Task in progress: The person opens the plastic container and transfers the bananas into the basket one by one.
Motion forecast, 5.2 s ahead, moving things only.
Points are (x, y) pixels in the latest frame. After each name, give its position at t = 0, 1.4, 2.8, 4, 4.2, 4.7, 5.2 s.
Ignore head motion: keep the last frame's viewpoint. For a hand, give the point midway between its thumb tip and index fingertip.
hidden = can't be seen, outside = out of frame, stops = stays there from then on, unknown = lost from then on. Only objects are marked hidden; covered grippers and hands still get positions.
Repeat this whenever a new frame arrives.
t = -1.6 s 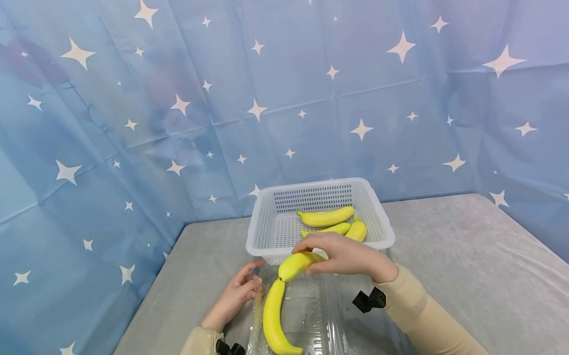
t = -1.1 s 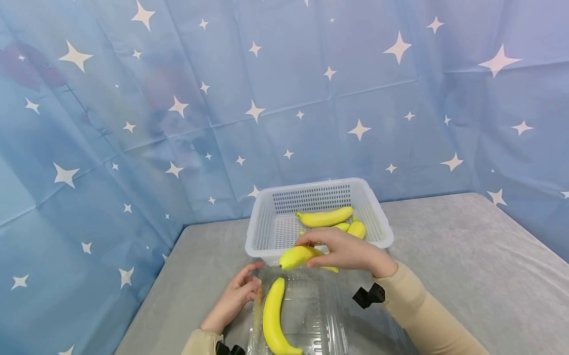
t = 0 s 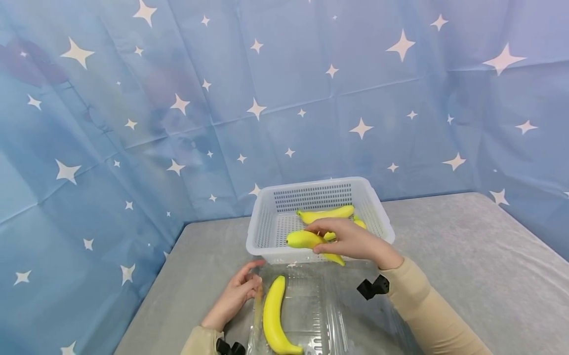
yellow banana: (316, 243) (318, 233) (302, 217) (293, 206) (295, 206) (294, 207) (292, 216)
right hand: (315, 244) (320, 234) (305, 220) (295, 206) (295, 205) (296, 209) (295, 218)

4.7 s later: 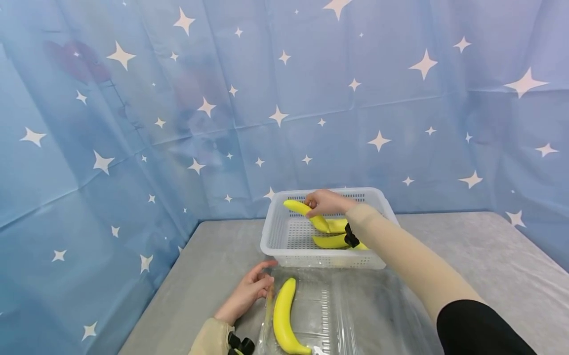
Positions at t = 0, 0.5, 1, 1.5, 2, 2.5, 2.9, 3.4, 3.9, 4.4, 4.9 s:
yellow banana: (309, 212) (306, 221) (306, 231) (306, 236) (308, 244) (312, 248) stops
right hand: (311, 214) (310, 223) (310, 232) (313, 239) (317, 242) (315, 246) (312, 231) (298, 218) (289, 256) (290, 299) (292, 319)

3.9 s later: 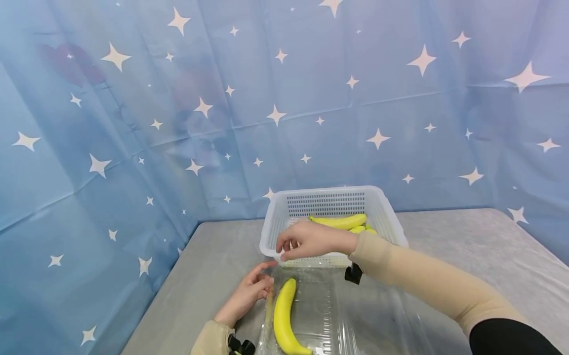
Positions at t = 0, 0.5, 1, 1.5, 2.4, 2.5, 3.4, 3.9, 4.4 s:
right hand: (287, 257) (289, 300) (291, 320) (294, 326) (293, 326) (293, 327) (295, 322) stops

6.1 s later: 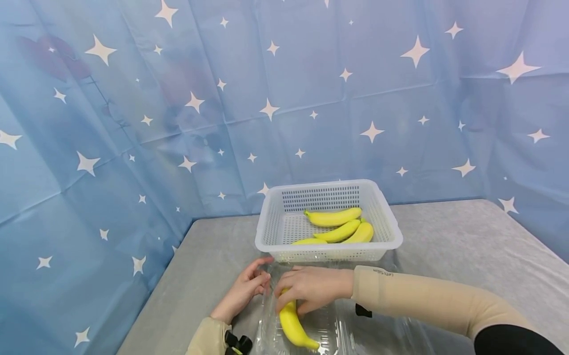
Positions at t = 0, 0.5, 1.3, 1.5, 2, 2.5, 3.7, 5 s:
yellow banana: (287, 317) (286, 313) (285, 308) (284, 307) (282, 302) (279, 294) (276, 254) (279, 226)
right hand: (294, 314) (293, 311) (291, 305) (290, 304) (287, 300) (288, 292) (286, 257) (289, 230)

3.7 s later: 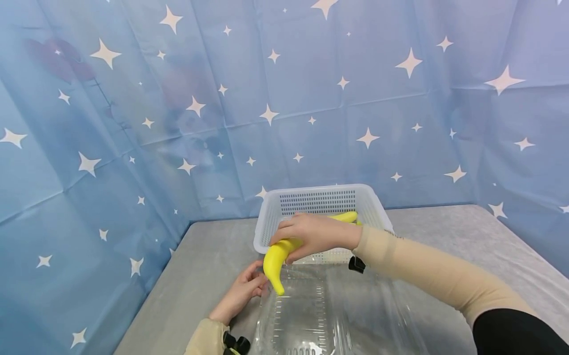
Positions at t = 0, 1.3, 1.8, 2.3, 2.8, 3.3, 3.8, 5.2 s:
yellow banana: (276, 253) (279, 227) (280, 220) (281, 215) (285, 212) (287, 216) (289, 222) (296, 230)
right hand: (286, 257) (288, 231) (287, 225) (288, 219) (292, 217) (294, 220) (295, 226) (301, 232)

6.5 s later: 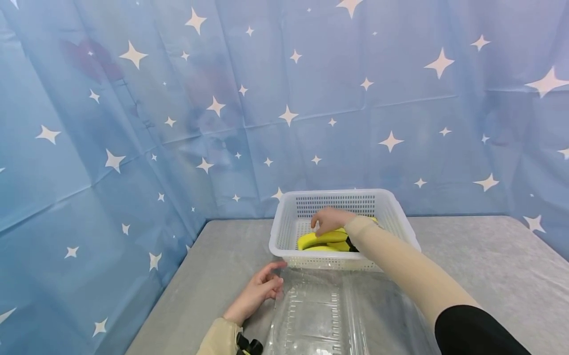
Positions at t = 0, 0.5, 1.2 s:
right hand: (321, 232) (320, 222) (340, 209)

